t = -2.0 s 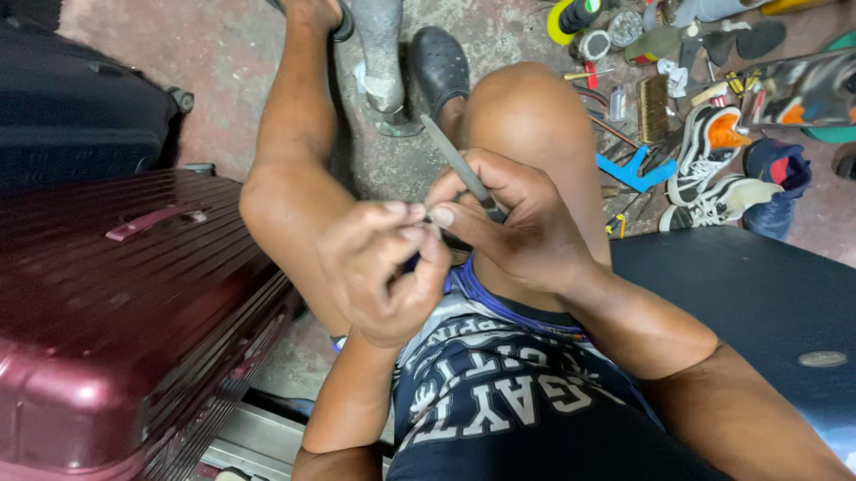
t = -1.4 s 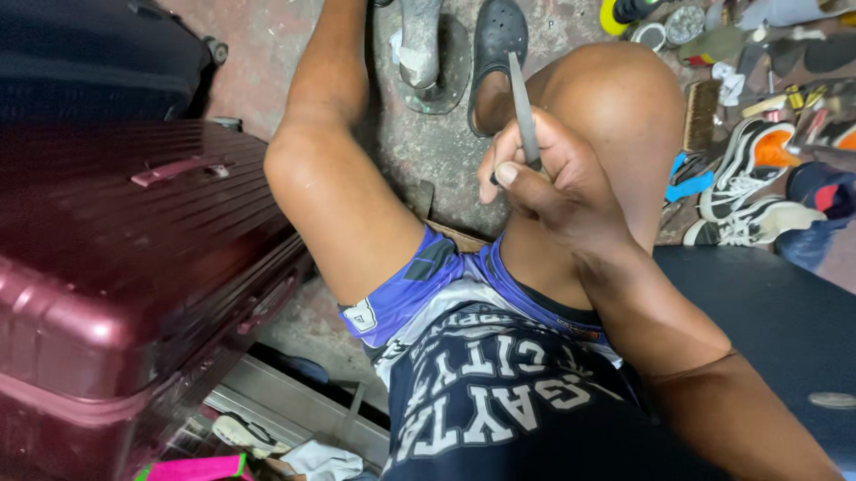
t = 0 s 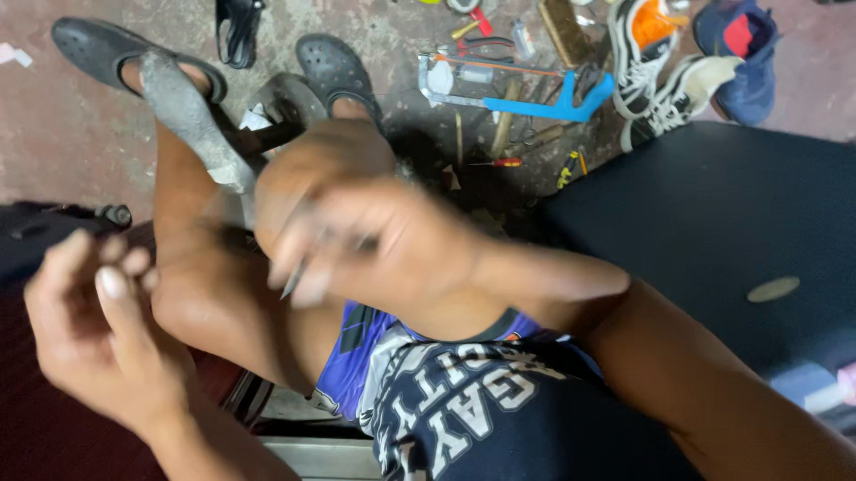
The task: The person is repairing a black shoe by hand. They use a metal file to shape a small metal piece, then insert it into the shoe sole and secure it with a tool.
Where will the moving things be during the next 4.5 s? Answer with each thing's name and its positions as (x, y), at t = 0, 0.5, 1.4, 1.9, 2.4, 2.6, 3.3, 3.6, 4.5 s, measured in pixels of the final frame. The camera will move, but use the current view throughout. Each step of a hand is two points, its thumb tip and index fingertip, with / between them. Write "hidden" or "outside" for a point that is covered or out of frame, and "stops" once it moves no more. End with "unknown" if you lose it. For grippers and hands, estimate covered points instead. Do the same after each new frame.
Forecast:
flat metal file: (305, 261) (401, 42) (427, 41) (303, 241) (251, 259) (251, 251) (300, 218) (274, 236) hidden
black high-heeled shoe: (238, 29) (238, 29) (159, 88) (17, 193) (79, 190) (72, 185) (11, 261) (35, 241) (120, 200)
small black heel tip with metal pin: hidden hidden hidden (241, 242) (204, 252) (207, 249) (142, 310) (157, 300) (220, 207)
left hand: (99, 268)/(87, 241) (193, 27)/(189, 22) unknown
right hand: (317, 266)/(305, 271) (394, 62)/(396, 59) (404, 31)/(399, 17) (262, 241)/(253, 232) (228, 257)/(207, 251) (227, 249)/(211, 248) (273, 250)/(245, 208) (270, 239)/(255, 233) (311, 126)/(323, 113)

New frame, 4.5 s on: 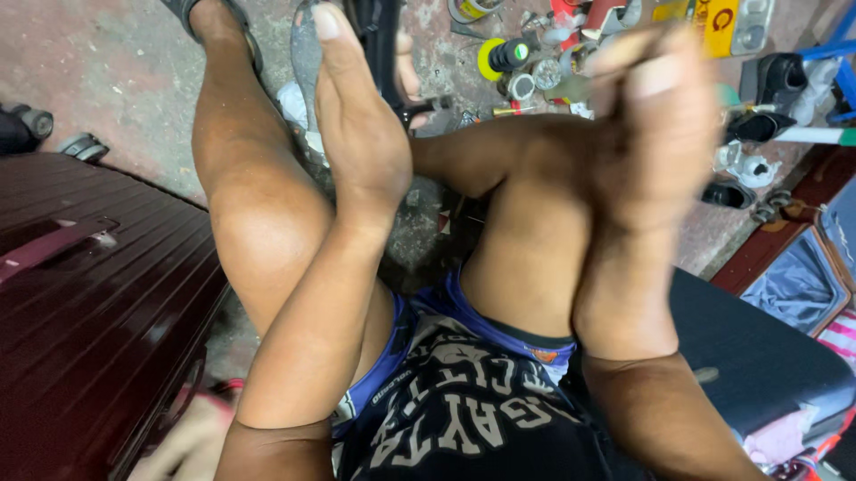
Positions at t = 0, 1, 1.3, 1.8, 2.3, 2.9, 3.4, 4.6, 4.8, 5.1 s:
black high-heeled shoe: (377, 47) outside (452, 16) (482, 35) (466, 47) (433, 55) (439, 52) (433, 70) (426, 70) (441, 82)
small black heel tip with metal pin: (444, 103) (488, 95) (495, 121) hidden hidden (471, 118) (478, 112) (479, 117) (472, 104) (479, 103)
left hand: (310, 16)/(404, 46) (417, 31)/(432, 53) (445, 55)/(426, 16) (474, 72)/(451, 48) (453, 75)/(442, 45) (398, 38)/(433, 43) (402, 34)/(437, 47) (403, 33)/(435, 37) (378, 34)/(438, 82) (398, 29)/(458, 75)
right hand: (620, 63)/(587, 65) (517, 92)/(527, 99) (512, 127)/(512, 125) (499, 130)/(492, 152) (484, 143)/(488, 151) (526, 80)/(500, 134) (499, 104)/(492, 150) (506, 96)/(493, 150) (528, 84)/(510, 129) (537, 84)/(520, 139)

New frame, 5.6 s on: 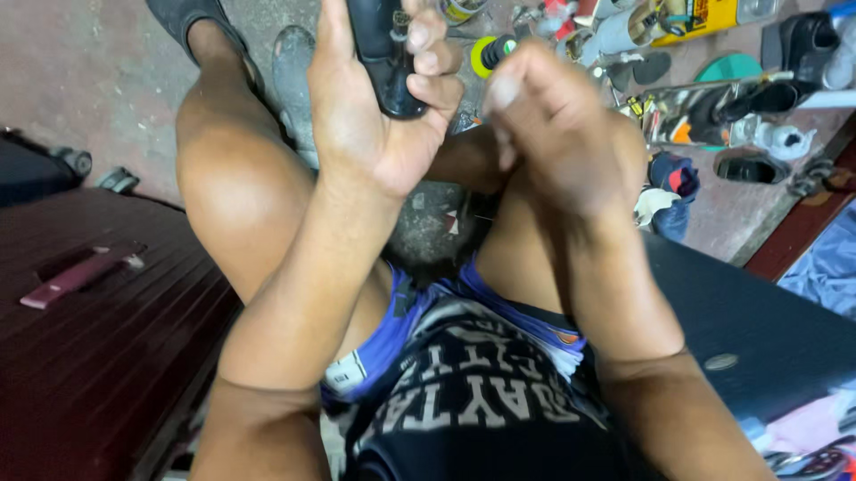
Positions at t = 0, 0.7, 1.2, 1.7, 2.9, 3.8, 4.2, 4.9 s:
black high-heeled shoe: (383, 40) (365, 43) (465, 98) (560, 131) (471, 101) (481, 104) (466, 95) (392, 73)
small black heel tip with metal pin: (400, 21) (422, 47) (524, 192) (525, 227) hidden (495, 192) (484, 178) (533, 197)
left hand: outside/(404, 22) (289, 25)/(381, 35) (445, 169)/(410, 47) (495, 228)/(486, 134) (471, 142)/(449, 92) (484, 201)/(462, 137) (468, 185)/(455, 118) (478, 179)/(455, 122)
right hand: (491, 91)/(490, 115) (522, 122)/(511, 151) (536, 194)/(510, 217) (517, 227)/(508, 208) (454, 205)/(448, 209) (490, 205)/(475, 202) (495, 191)/(489, 166) (553, 198)/(526, 193)

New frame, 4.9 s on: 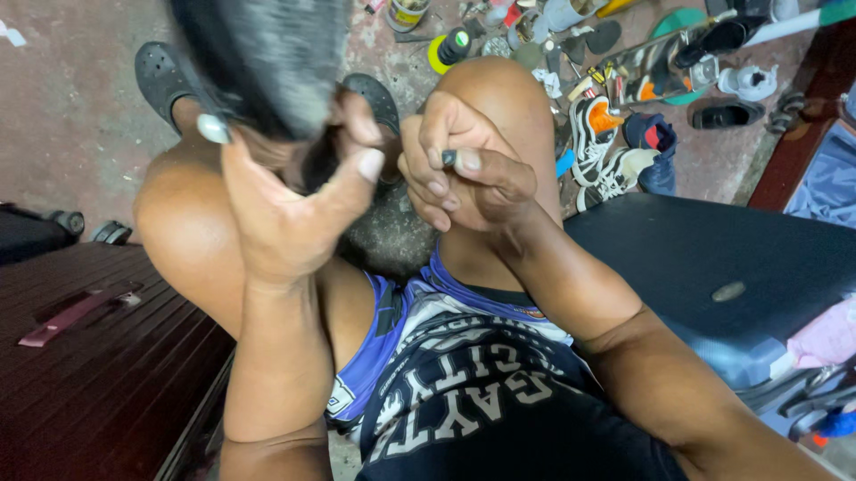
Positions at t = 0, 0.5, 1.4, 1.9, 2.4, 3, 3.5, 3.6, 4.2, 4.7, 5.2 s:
black high-heeled shoe: (267, 67) (265, 61) (277, 59) (275, 31) (264, 23) outside (232, 9) (243, 17) (261, 35) stops
small black heel tip with metal pin: (448, 158) (463, 172) (438, 176) (465, 200) (458, 178) (449, 51) outside outside outside (467, 87) (450, 133)
left hand: (382, 149)/(346, 101) (370, 141)/(335, 103) (367, 130)/(341, 108) (357, 129)/(343, 100) (339, 104)/(307, 67) outside/(181, 1) (241, 41)/(210, 49) (249, 49)/(217, 50) outside (422, 113)/(417, 92) (455, 164)/(426, 138)
right hand: (464, 154)/(444, 156) (489, 163)/(458, 171) (462, 177)/(444, 171) (468, 200)/(476, 175) (465, 181)/(469, 160) (459, 63)/(459, 47) outside outside outside (467, 90)/(493, 69) (447, 136)/(476, 119)

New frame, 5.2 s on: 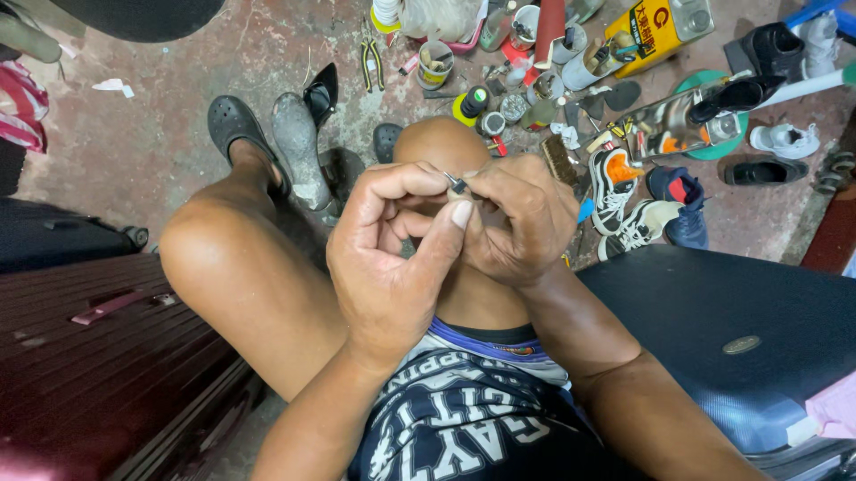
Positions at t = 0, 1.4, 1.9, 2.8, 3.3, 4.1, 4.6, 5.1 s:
small black heel tip with metal pin: (457, 184) (428, 194) (417, 173) (380, 143) (320, 140) (301, 147) (291, 142) (295, 151)
left hand: (461, 211)/(435, 188) (431, 206)/(397, 174) (420, 183)/(393, 174) (383, 150)/(365, 145) (318, 151)/(315, 149) (301, 152)/(293, 152) (293, 143)/(284, 140) (299, 152)/(291, 152)
right hand: (457, 187)/(481, 174) (434, 183)/(428, 188) (427, 157)/(426, 167) (505, 97)/(498, 92) (504, 168)/(506, 169) (430, 175)/(439, 161) (430, 177)/(435, 162) (455, 162)/(461, 141)

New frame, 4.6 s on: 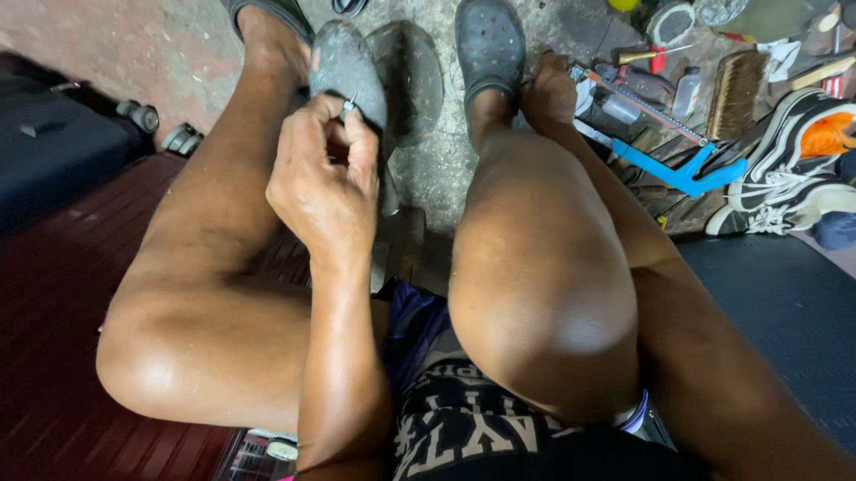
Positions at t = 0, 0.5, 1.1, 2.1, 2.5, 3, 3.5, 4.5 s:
flat metal file: hidden hidden (422, 138) (400, 135) (383, 135) (388, 131) (393, 126) (405, 137)
left hand: (352, 109)/(338, 106) (361, 121)/(347, 121) (378, 132)/(360, 124) (379, 136)/(367, 106) (381, 135)/(369, 112) (377, 135)/(368, 103) (385, 132)/(379, 117) (386, 136)/(382, 120)
right hand: (527, 76)/(542, 54) (579, 85)/(602, 51) (464, 185)/(438, 145) (437, 178)/(407, 138) (433, 180)/(402, 143) (444, 142)/(428, 100) (425, 178)/(404, 141) (431, 182)/(415, 144)

